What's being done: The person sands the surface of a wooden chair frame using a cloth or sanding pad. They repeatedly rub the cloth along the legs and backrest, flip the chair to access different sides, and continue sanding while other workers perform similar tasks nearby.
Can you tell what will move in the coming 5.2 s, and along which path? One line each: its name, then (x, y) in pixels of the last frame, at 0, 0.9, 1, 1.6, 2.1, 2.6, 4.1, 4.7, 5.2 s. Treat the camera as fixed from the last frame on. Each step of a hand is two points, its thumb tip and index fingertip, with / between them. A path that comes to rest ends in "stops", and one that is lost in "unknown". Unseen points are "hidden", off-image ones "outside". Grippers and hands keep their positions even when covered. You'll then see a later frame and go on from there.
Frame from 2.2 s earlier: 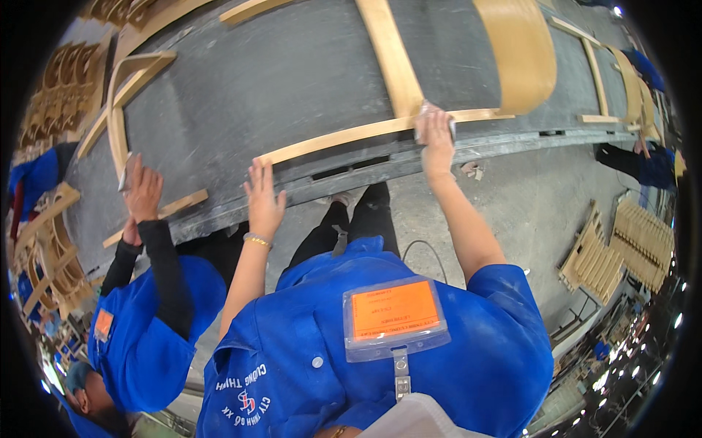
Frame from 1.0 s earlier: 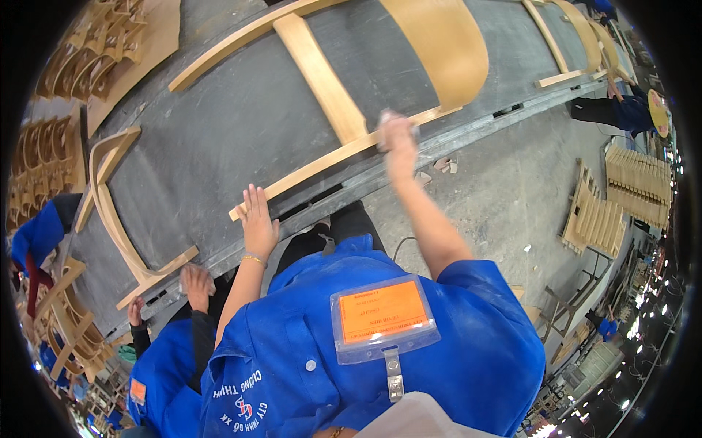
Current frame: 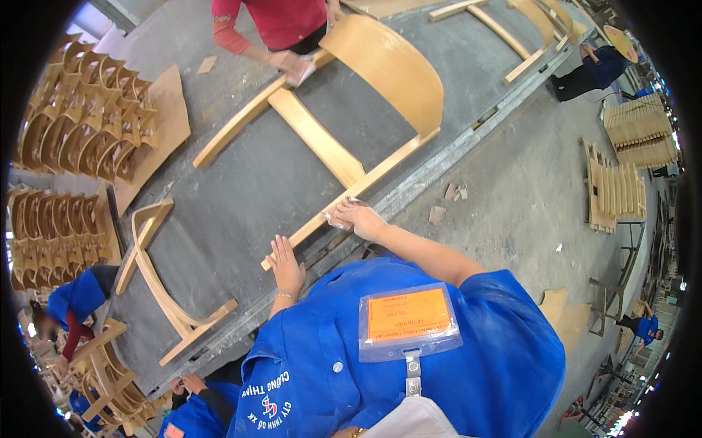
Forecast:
grey-white sanding pad: (341, 216) (344, 176) (332, 177) (330, 188) (473, 70) (452, 100) stops
left hand: (300, 265)/(283, 238) (325, 194)/(320, 184) (319, 192)/(312, 185) (312, 199)/(307, 195) (316, 239)/(304, 227) (307, 242)/(302, 232) stops
right hand: (347, 220)/(335, 212) (347, 171)/(337, 165) (337, 171)/(324, 169) (337, 172)/(320, 175) (472, 67)/(466, 69) (454, 98)/(450, 92) stops

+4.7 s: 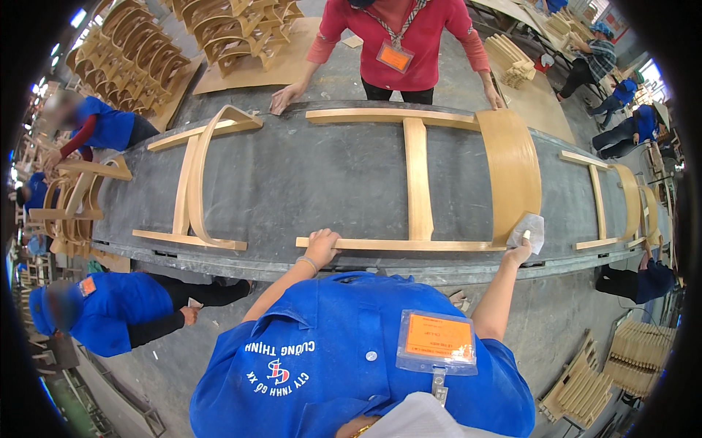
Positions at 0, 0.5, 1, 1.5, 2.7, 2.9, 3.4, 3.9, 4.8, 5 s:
wooden chair frame with curved backrest: (418, 180) (419, 179) (419, 179) (419, 178) (420, 184) (421, 183) (422, 179) (419, 181) (448, 124) (455, 121)
grey-white sanding pad: (528, 232) (528, 231) (527, 232) (527, 234) (527, 238) (527, 239) (531, 235) (585, 162) (545, 78) (534, 62)
left hand: (339, 251)/(340, 240) (339, 250)/(340, 240) (339, 251)/(340, 240) (338, 251)/(339, 240) (337, 255)/(340, 243) (339, 252)/(341, 241) (340, 251)/(341, 238) (275, 203)/(268, 195) (345, 48)/(320, 62) (358, 45)/(334, 58)
right hand: (526, 232)/(526, 227) (526, 231)/(526, 226) (526, 232)/(526, 228) (527, 233)/(526, 229) (525, 236)/(525, 233) (527, 235)/(526, 232) (530, 232)/(529, 229) (581, 159)/(580, 151) (539, 86)/(535, 70) (534, 74)/(532, 58)

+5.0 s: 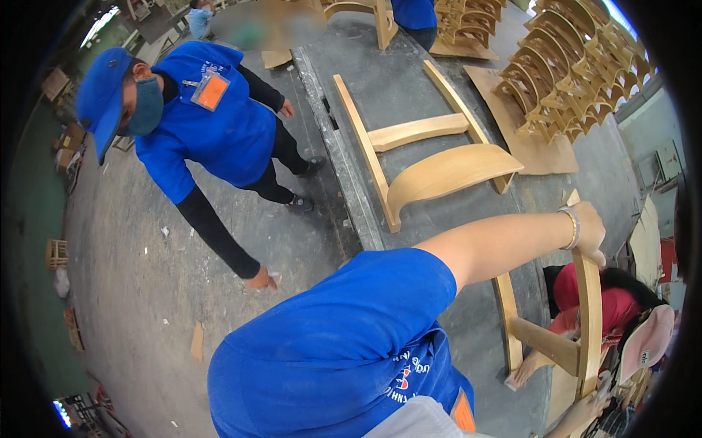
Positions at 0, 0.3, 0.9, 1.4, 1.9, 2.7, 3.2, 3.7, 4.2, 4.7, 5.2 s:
wooden chair frame with curved backrest: (546, 344) (548, 346) (552, 338) (579, 326) (573, 336) (543, 361) (544, 361) (542, 363) (539, 362) (547, 381) (547, 385)
grey-white sanding pad: (604, 382) hidden hidden hidden hidden outside outside (562, 435) outside (576, 423) outside
left hand: (598, 268)/(582, 244) (581, 243)/(583, 243) (597, 225)/(589, 215) (600, 232)/(594, 220) (602, 236)/(602, 223) (592, 283)/(575, 261) (591, 256)/(576, 237) (591, 267)/(577, 250) (587, 269)/(574, 256) (596, 263)/(582, 240) (597, 262)/(583, 239)
right hand: (596, 387)/(607, 379) (588, 360)/(598, 354) (597, 374)/(603, 378) (615, 359)/(620, 359) (608, 375)/(608, 374) outside/(577, 435) outside outside/(571, 430) (565, 434)/(567, 435) (565, 430)/(576, 425) outside

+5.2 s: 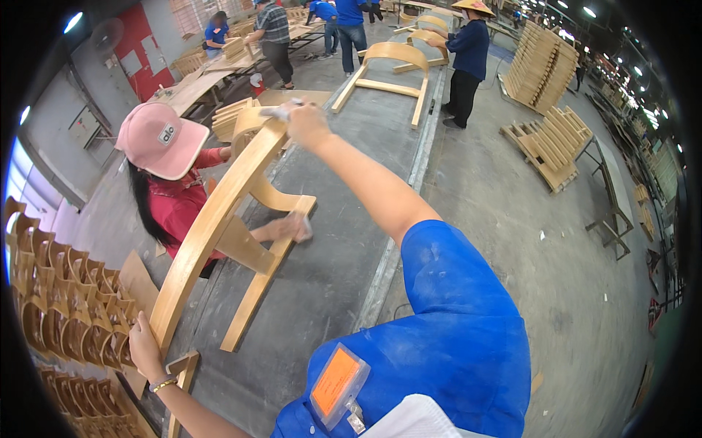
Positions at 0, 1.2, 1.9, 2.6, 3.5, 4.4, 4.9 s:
wooden chair frame with curved backrest: (241, 245) (244, 240) (241, 237) (246, 234) (247, 233) (253, 228) (251, 227)
grey-white sanding pad: (280, 112) (254, 115) (239, 118) (250, 117) (231, 146) (242, 143) (317, 233)
left hand: (139, 312)/(144, 325) (135, 306)/(144, 324) (147, 298)/(136, 304) (145, 299)/(152, 315) (145, 300)/(150, 314) (148, 295)/(153, 312) (147, 274)/(154, 294)
right hand: (278, 131)/(269, 123) (260, 124)/(247, 115) (243, 133)/(243, 129) (252, 124)/(251, 121) (239, 159)/(219, 155) (251, 149)/(229, 147) (318, 240)/(317, 234)

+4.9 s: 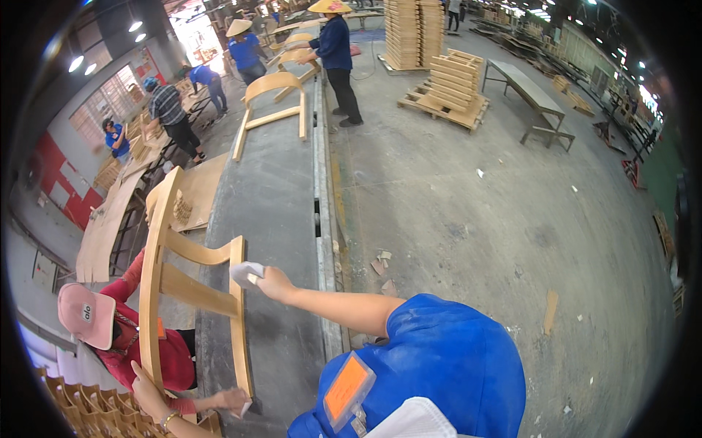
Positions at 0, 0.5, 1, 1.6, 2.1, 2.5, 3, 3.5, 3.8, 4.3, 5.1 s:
wooden chair frame with curved backrest: (195, 292) (198, 291) (192, 286) (199, 287) (204, 286) (203, 282) (203, 287) (202, 296) (202, 298) (203, 279) (205, 282)
grey-white sanding pad: (247, 274) (283, 302) (173, 214) (175, 217) (165, 212) (162, 192) (155, 207) (149, 241) hidden hidden (158, 235)
left hand: (132, 361)/(147, 379) (135, 352)/(145, 371) (146, 358)/(159, 375) (148, 355)/(163, 372) (146, 349)/(161, 365) (147, 341)/(161, 357) (145, 332)/(158, 344) (145, 323)/(158, 336) (147, 322)/(159, 335) (148, 329)/(161, 349) (147, 329)/(160, 349)
right hand: (249, 279)/(248, 275) (284, 294)/(274, 289) (187, 226)/(166, 218) (188, 200)/(168, 209) (173, 205)/(160, 209) (159, 207)/(151, 206) (152, 221)/(144, 218) (152, 249)/(142, 243) (152, 244)/(142, 238) (162, 193)/(153, 192) (161, 242)/(148, 239)

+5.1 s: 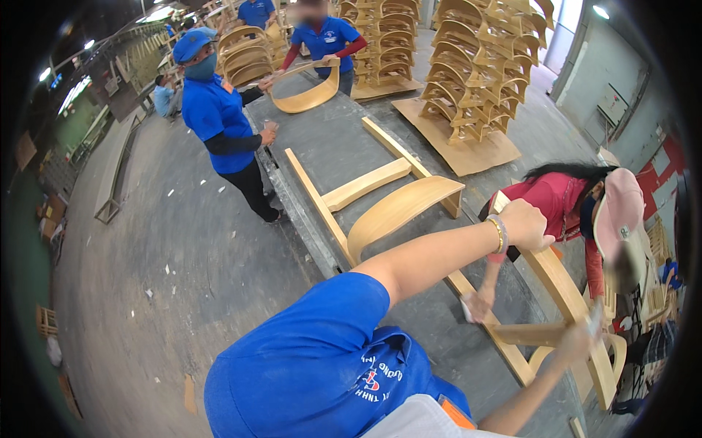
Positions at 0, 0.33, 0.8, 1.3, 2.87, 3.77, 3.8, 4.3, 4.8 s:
wooden chair frame with curved backrest: (529, 335) (536, 334) (529, 325) (565, 343) (550, 344) (551, 339) (550, 339) (555, 336) (545, 326)
grey-white sanding pad: (593, 321) (602, 345) (561, 292) (562, 292) (543, 266) (563, 294) (546, 271) (560, 290) (579, 327)
left hand: (548, 243)/(526, 236) (548, 245)/(525, 240) (546, 244)/(525, 238) (548, 245)/(526, 237) (503, 234)/(517, 212) (504, 262)/(511, 230) (505, 261)/(511, 230) (514, 265)/(519, 234) (516, 275)/(522, 242)
right hand: (587, 320)/(600, 306) (597, 343)/(608, 327) (556, 305)/(573, 284) (559, 310)/(576, 292) (535, 276)/(551, 257) (556, 293)/(573, 276) (536, 278)/(553, 259) (544, 288)/(561, 270) (565, 313)/(583, 302)

